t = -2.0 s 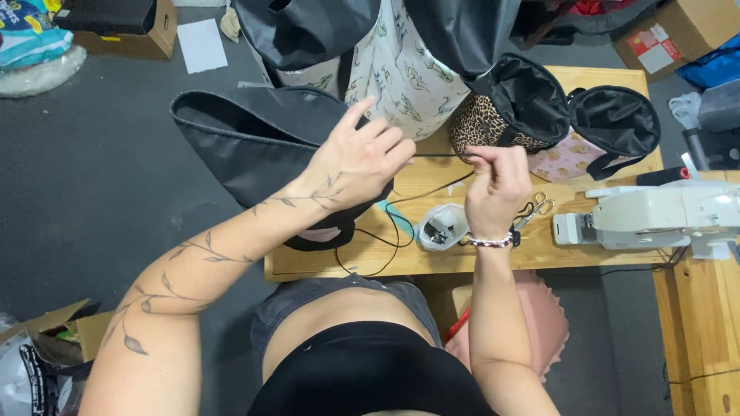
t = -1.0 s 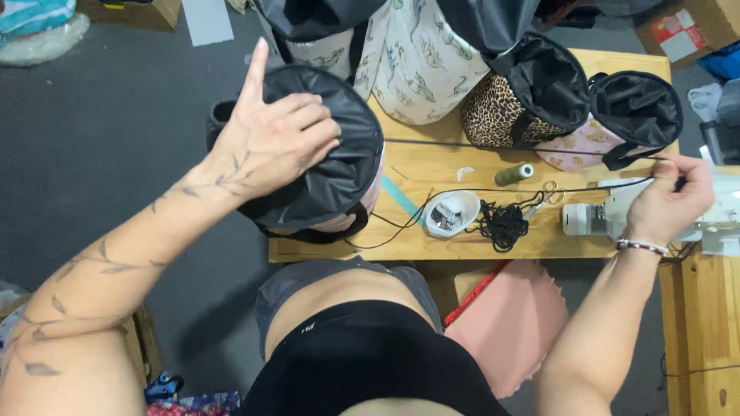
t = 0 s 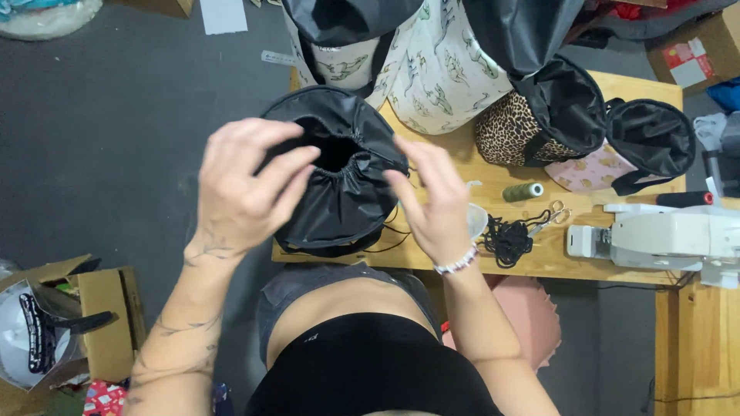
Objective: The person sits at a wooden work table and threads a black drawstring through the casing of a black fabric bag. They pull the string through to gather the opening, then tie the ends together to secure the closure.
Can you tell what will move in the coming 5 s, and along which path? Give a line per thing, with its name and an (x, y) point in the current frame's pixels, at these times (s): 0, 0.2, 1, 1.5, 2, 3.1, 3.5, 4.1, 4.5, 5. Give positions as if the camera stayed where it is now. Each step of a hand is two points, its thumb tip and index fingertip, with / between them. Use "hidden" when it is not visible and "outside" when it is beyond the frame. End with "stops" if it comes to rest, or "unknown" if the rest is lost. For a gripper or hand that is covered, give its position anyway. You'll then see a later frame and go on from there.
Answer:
black-topped pink fabric bag: (335, 171) (337, 176) (347, 172) (345, 191) (369, 213) (349, 182) (349, 182) (349, 182) (348, 182) (361, 189)
black drawstring: (393, 231) (393, 231) (393, 231) (402, 180) (410, 202) (408, 171) (408, 171) (408, 171) (412, 177) (418, 183)
left hand: (310, 161)/(309, 149) (334, 152)/(348, 155) (298, 186)/(289, 176) (370, 144)/(377, 154) (396, 210)/(400, 149) (243, 101)/(246, 83) (323, 188)/(325, 180) (287, 182)/(301, 177) (349, 202)/(363, 203) (392, 210)/(383, 198)
right hand: (389, 172)/(396, 139) (376, 160)/(375, 154) (416, 161)/(410, 161) (414, 179)/(406, 184) (418, 198)/(403, 208) (455, 180)/(454, 166) (429, 193)/(432, 171) (456, 177)/(453, 172) (391, 188)/(391, 167) (403, 177)/(400, 177)

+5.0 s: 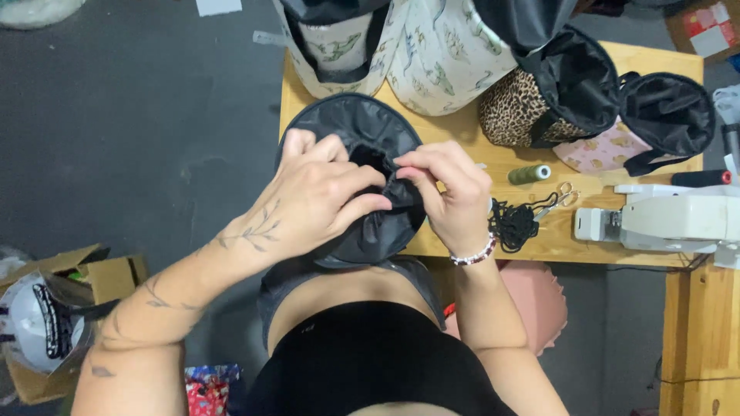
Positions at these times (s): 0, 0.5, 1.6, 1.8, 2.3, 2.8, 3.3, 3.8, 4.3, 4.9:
black-topped pink fabric bag: (353, 179) (368, 182) (349, 201) (367, 202) (373, 206) (380, 200) (370, 188) (368, 190) (375, 177) (361, 182)
black drawstring: (414, 170) (421, 178) (409, 195) (453, 213) (441, 210) (481, 226) (484, 219) (487, 209) (440, 155) (440, 155)
left hand: (387, 200)/(378, 186) (376, 210)/(360, 208) (403, 189)/(406, 182) (416, 199)/(408, 184) (411, 192)/(399, 190) (366, 181)/(365, 182) (458, 214)/(461, 190) (406, 202)/(402, 200) (378, 241)/(352, 113) (360, 187)/(358, 184)
right hand: (398, 164)/(396, 164) (438, 166)/(426, 171) (415, 185)/(412, 186) (444, 214)/(440, 216) (449, 204)/(441, 190) (520, 225)/(492, 222) (460, 200)/(452, 198) (528, 204)/(508, 207) (448, 172)/(451, 156) (461, 198)/(456, 189)

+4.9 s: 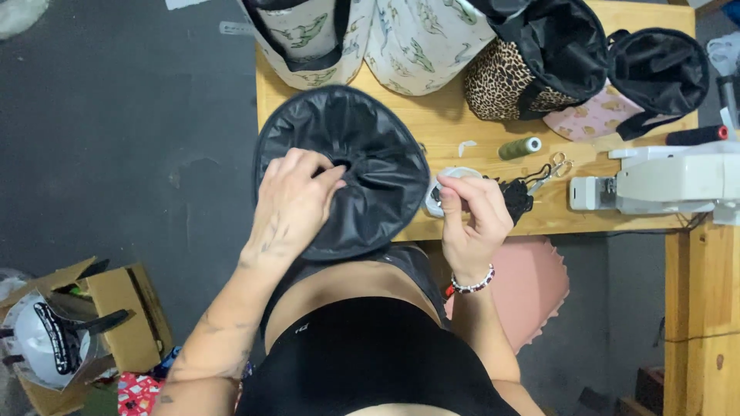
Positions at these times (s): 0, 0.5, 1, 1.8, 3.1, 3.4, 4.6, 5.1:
left hand: (342, 180)/(340, 176) (217, 186)/(234, 182) (276, 187)/(281, 190) (282, 182)/(285, 191) (284, 185)/(289, 195) (287, 185)/(289, 194) (287, 185)/(292, 195) (340, 185)/(340, 180)
right hand: (445, 184)/(441, 174) (468, 199)/(453, 195) (486, 189)/(465, 193) (477, 184)/(459, 190) (472, 183)/(451, 191) (469, 182)/(450, 192) (466, 182)/(448, 191) (384, 165)/(376, 154)

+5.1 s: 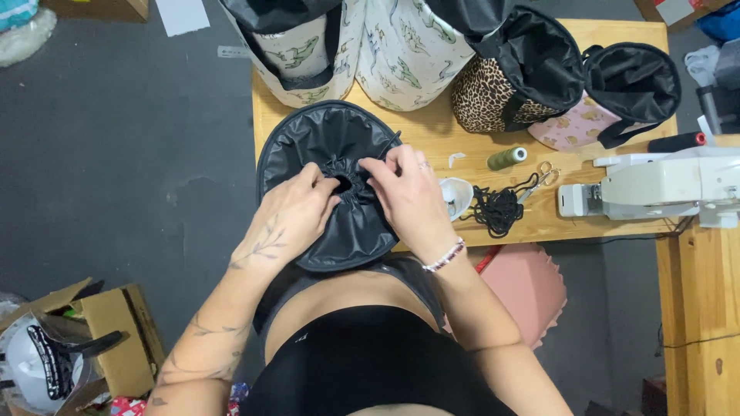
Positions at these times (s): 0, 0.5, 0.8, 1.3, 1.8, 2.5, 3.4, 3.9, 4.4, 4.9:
black-topped pink fabric bag: (336, 185) (348, 194) (346, 194) (325, 185) (306, 184) (293, 187) (304, 186) stops
black drawstring: (392, 141) (380, 159) (373, 169) (362, 186) (354, 184) (325, 188) (333, 182) stops
left hand: (332, 196)/(333, 191) (358, 203)/(341, 194) (366, 239)/(335, 210) (295, 194)/(320, 166) (265, 185)/(300, 179) (263, 180)/(282, 188) (279, 184)/(289, 186) stops
right hand: (374, 175)/(366, 165) (384, 162)/(388, 166) (399, 185)/(395, 186) (379, 187)/(375, 178) (368, 195)/(366, 174) (343, 184)/(338, 182) (353, 178)/(344, 175) stops

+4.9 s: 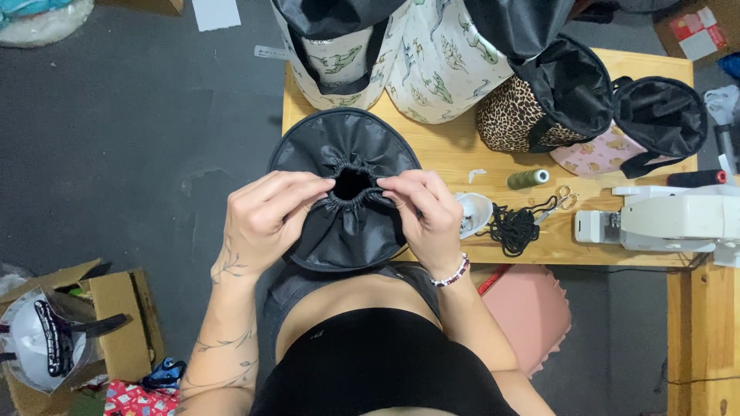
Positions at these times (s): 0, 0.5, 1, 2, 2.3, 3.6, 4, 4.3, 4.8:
black drawstring: (378, 188) (382, 187) (384, 181) (384, 178) (385, 178) (387, 174) (437, 168) (456, 169) (451, 176)
left hand: (323, 188)/(335, 188) (323, 188)/(335, 188) (319, 184)/(325, 170) (328, 176)/(330, 174) (328, 176)/(330, 174) (332, 178)/(333, 175) (316, 171)/(320, 168) (307, 166)/(309, 163) (316, 169)/(322, 164)
right hand: (388, 185)/(379, 180) (389, 188)/(390, 174) (395, 184)/(392, 173) (398, 176)/(390, 173) (397, 174)/(390, 171) (400, 175)/(395, 173) (488, 166)/(480, 162) (564, 174)/(550, 168) (541, 179)/(539, 170)

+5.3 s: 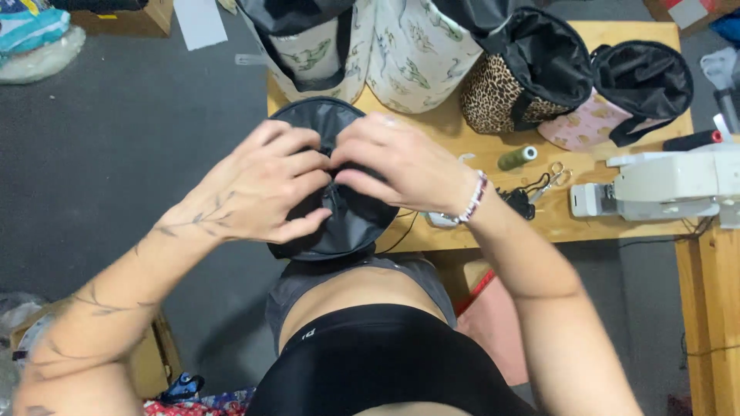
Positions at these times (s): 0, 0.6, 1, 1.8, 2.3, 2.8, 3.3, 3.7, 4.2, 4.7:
black-topped pink fabric bag: (330, 185) (300, 180) (309, 174) (296, 147) (293, 175) (296, 181) (297, 161) (289, 172) (305, 170) (305, 170)
black drawstring: (401, 231) (401, 231) (401, 231) (401, 231) (401, 231) (401, 231) (401, 231) (444, 176) (448, 185) (465, 200)
left hand: (330, 213)/(322, 177) (266, 191)/(219, 162) (208, 155)/(149, 150) (206, 192)/(174, 123) (148, 152)/(155, 151) (238, 210)/(224, 194) (208, 149)/(178, 147) (190, 139)/(164, 150) (416, 208)/(412, 223) (499, 238)/(496, 219)
right hand: (339, 176)/(334, 163) (388, 195)/(415, 170) (432, 196)/(456, 187) (425, 180)/(439, 172) (434, 179)/(446, 166) (425, 189)/(439, 182) (453, 173)/(441, 157) (475, 167)/(472, 161) (486, 167)/(485, 157) (500, 209)/(482, 197)

